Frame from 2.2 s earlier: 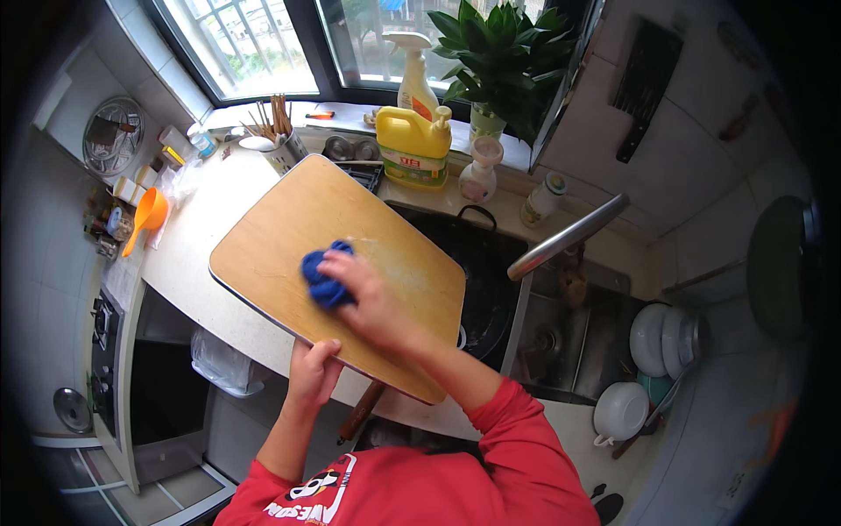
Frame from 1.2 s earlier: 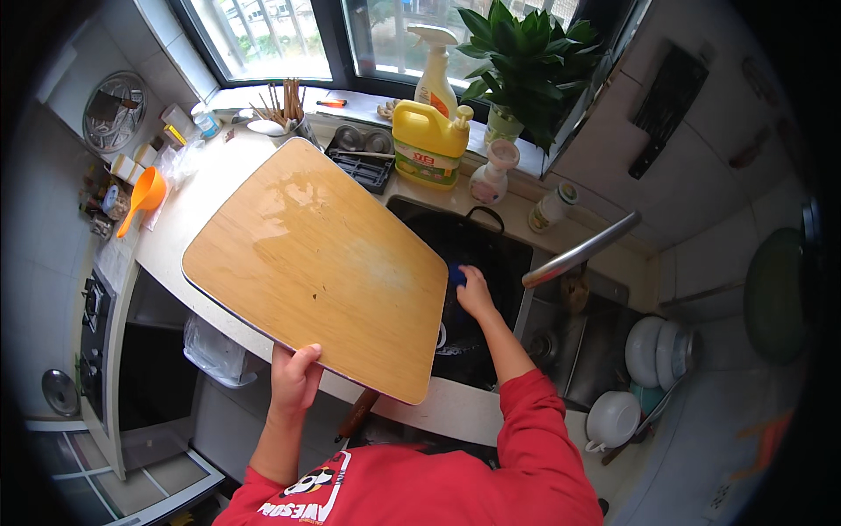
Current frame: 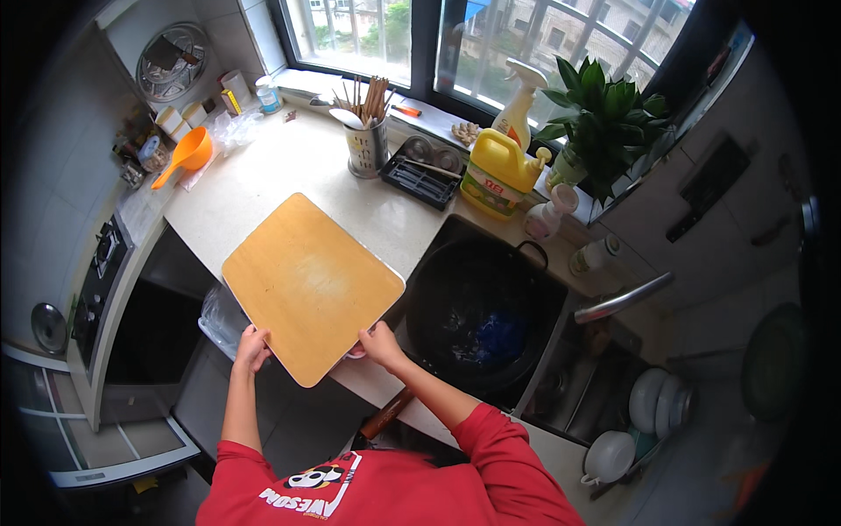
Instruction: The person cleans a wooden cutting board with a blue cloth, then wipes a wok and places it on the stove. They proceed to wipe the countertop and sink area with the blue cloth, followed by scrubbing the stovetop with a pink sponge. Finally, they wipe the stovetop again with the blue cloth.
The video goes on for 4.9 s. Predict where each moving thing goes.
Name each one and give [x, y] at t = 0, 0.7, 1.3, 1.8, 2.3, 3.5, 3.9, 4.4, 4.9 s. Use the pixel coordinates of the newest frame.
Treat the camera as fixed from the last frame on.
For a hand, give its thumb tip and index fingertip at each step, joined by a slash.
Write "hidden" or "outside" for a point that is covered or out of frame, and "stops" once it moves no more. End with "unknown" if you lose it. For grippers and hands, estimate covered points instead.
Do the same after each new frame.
blue cloth: [497, 337] [486, 323] [518, 324] [520, 300] [526, 292] [517, 295] [529, 298] [560, 303] [542, 303]
left hand: [267, 328]/[270, 322] [374, 339]/[378, 332] [478, 333]/[484, 318] [469, 290]/[461, 283] [473, 334]/[481, 299] [472, 324]/[479, 293] [483, 302]/[491, 283] [483, 277]/[511, 294] [514, 300]/[509, 296]
right hand: [356, 327]/[357, 328] [472, 340]/[477, 314] [505, 324]/[504, 322] [503, 329]/[510, 321] [499, 286]/[493, 285] [487, 315]/[493, 298] [492, 316]/[498, 289] [510, 318]/[491, 306] [472, 314]/[475, 325]

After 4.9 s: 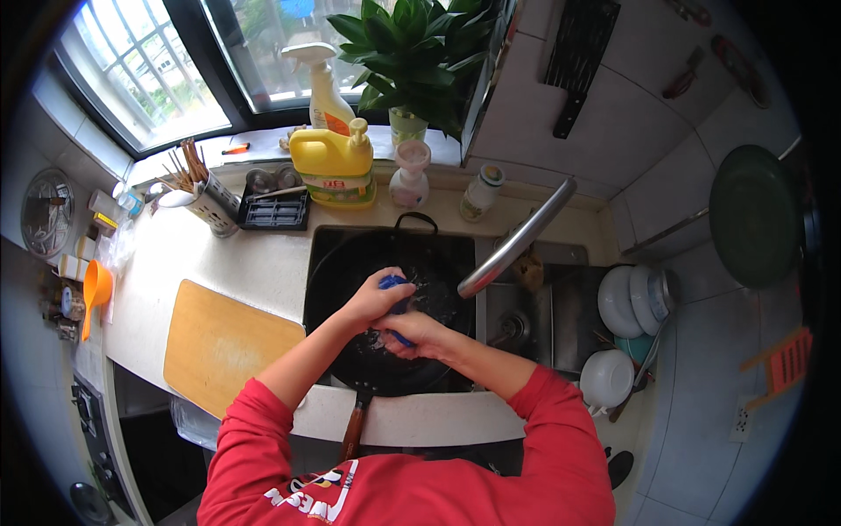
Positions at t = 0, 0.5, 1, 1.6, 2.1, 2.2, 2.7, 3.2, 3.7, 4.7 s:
blue cloth: [394, 309] [392, 313] [389, 320] [406, 302] [401, 311] [398, 315] [444, 319] [393, 430] [178, 404] [224, 370]
left hand: [407, 287]/[402, 285] [382, 285]/[392, 295] [386, 277]/[403, 277] [398, 278]/[406, 281] [395, 286]/[387, 287] [391, 292]/[392, 293] [393, 334]/[392, 306] [354, 397]/[361, 383] [127, 391]/[120, 379] [179, 376]/[174, 365]
right hand: [372, 322]/[381, 330] [380, 331]/[388, 329] [404, 328]/[376, 327] [381, 316]/[390, 320] [392, 327]/[406, 300] [402, 327]/[407, 300] [450, 316]/[449, 303] [424, 409]/[418, 357] [196, 347]/[184, 342] [212, 378]/[209, 349]

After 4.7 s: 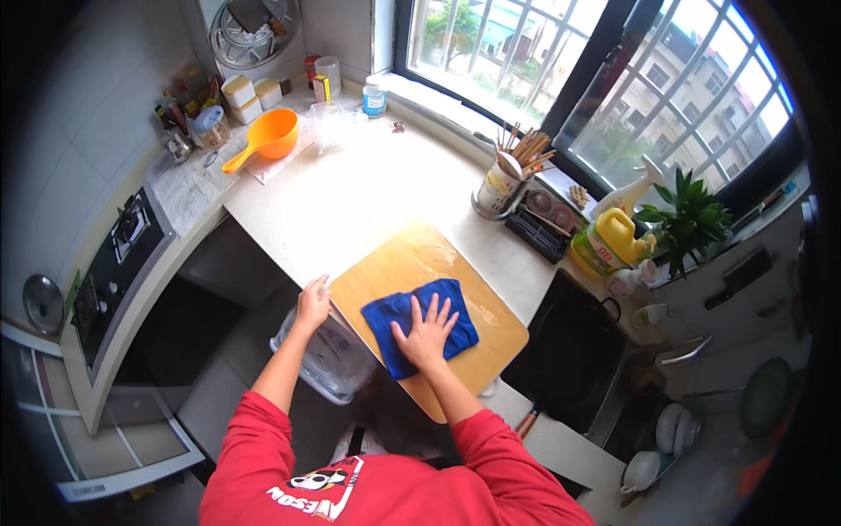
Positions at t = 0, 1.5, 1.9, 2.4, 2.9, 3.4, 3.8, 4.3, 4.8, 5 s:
wooden cutting board: [427, 313] [427, 313] [427, 313] [427, 313] [427, 313] [433, 320] [466, 360] [603, 519] outside outside
blue cloth: [418, 325] [496, 356] [460, 328] [428, 317] [443, 406] [432, 422] [490, 457] hidden outside outside
left hand: [328, 293]/[327, 279] [364, 303]/[372, 280] [365, 302]/[375, 280] [363, 290]/[372, 274] [367, 298]/[375, 281] [390, 380]/[421, 376] [456, 326]/[464, 272] [696, 445]/[680, 444] [712, 470]/[702, 471] [718, 481]/[710, 485]
right hand: [395, 324]/[416, 297] [481, 348]/[503, 333] [444, 333]/[452, 311] [392, 319]/[408, 295] [432, 432]/[425, 416] [429, 407]/[430, 396] [495, 445]/[497, 426] unknown

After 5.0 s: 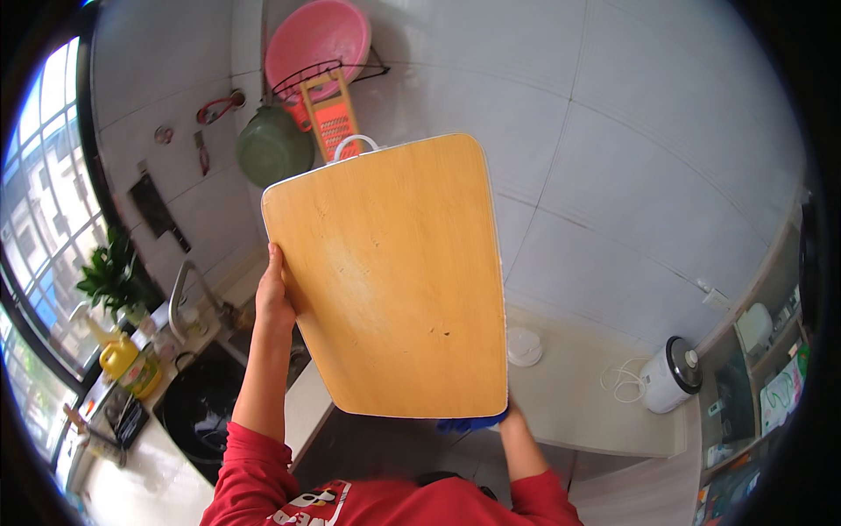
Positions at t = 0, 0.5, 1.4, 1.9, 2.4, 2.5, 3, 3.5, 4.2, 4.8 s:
wooden cutting board: [392, 283] [487, 191] [528, 54] [470, 112] [470, 112] [470, 112] [470, 112] [470, 112] hidden hidden
blue cloth: [470, 422] [462, 352] [503, 154] [485, 196] [305, 425] [311, 456] [284, 476] [261, 481] [253, 492] [272, 454]
black wok with wooden handle: [204, 408] [204, 408] [204, 408] [204, 408] [204, 408] [204, 408] [208, 409] [196, 406] [166, 397] [158, 414]
left hand: [276, 242]/[299, 242] [401, 126]/[397, 116] [318, 311]/[320, 294] [302, 383]/[303, 377] [263, 478]/[257, 484] [264, 490]/[271, 500] [290, 491]/[286, 497] [284, 488]/[280, 489] [277, 479]/[271, 485] [294, 476]/[296, 472]
right hand: [476, 376]/[468, 365] [494, 309]/[495, 293] [531, 109]/[531, 104] [482, 167]/[472, 173] [284, 414]/[286, 422] [283, 434]/[285, 447] [262, 483]/[271, 483] [253, 484]/[257, 482] [243, 475]/[238, 476] [264, 487]/[264, 483]

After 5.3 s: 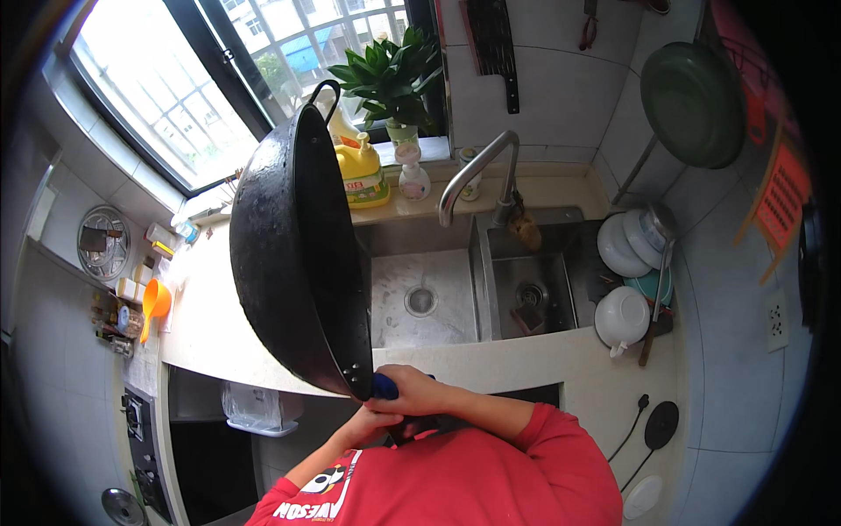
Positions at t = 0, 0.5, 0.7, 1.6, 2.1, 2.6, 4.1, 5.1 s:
blue cloth: [384, 387] [325, 318] [325, 352] [326, 370] [342, 364] [246, 383] [347, 438] outside
black wok with wooden handle: [302, 250] [289, 261] [275, 274] [260, 275] [263, 280] [262, 282] [180, 458] outside
left hand: [399, 418]/[409, 413] [406, 425]/[391, 431] [405, 427]/[390, 433] [407, 422]/[390, 428] [408, 433]/[390, 438] [410, 432]/[391, 437] [364, 511]/[356, 514] outside
right hand: [368, 405]/[375, 391] [326, 362]/[317, 316] [353, 370]/[334, 352] [345, 354]/[307, 342] [358, 348]/[330, 331] [278, 368]/[232, 346] [357, 457]/[346, 441] outside

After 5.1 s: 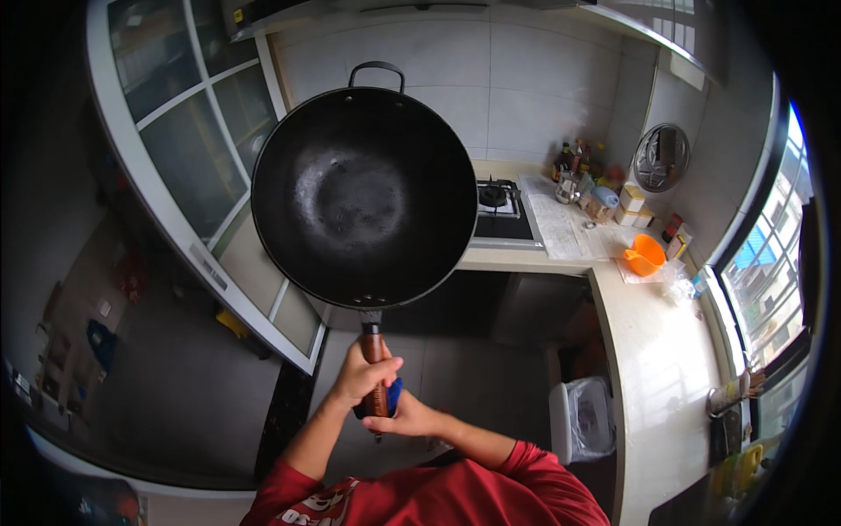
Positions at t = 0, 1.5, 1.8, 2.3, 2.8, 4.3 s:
blue cloth: [385, 397] [426, 244] [420, 245] [406, 231] [406, 233] [524, 392]
black wok with wooden handle: [364, 197] [353, 110] [349, 111] [356, 128] [371, 146] [434, 159]
left hand: [400, 360]/[386, 360] [331, 168]/[332, 171] [326, 170]/[329, 173] [324, 185]/[326, 186] [320, 185]/[322, 184] [544, 380]/[542, 395]
right hand: [365, 422]/[368, 406] [420, 242]/[428, 241] [413, 243]/[421, 245] [400, 230]/[410, 229] [398, 230]/[406, 235] [536, 404]/[558, 410]

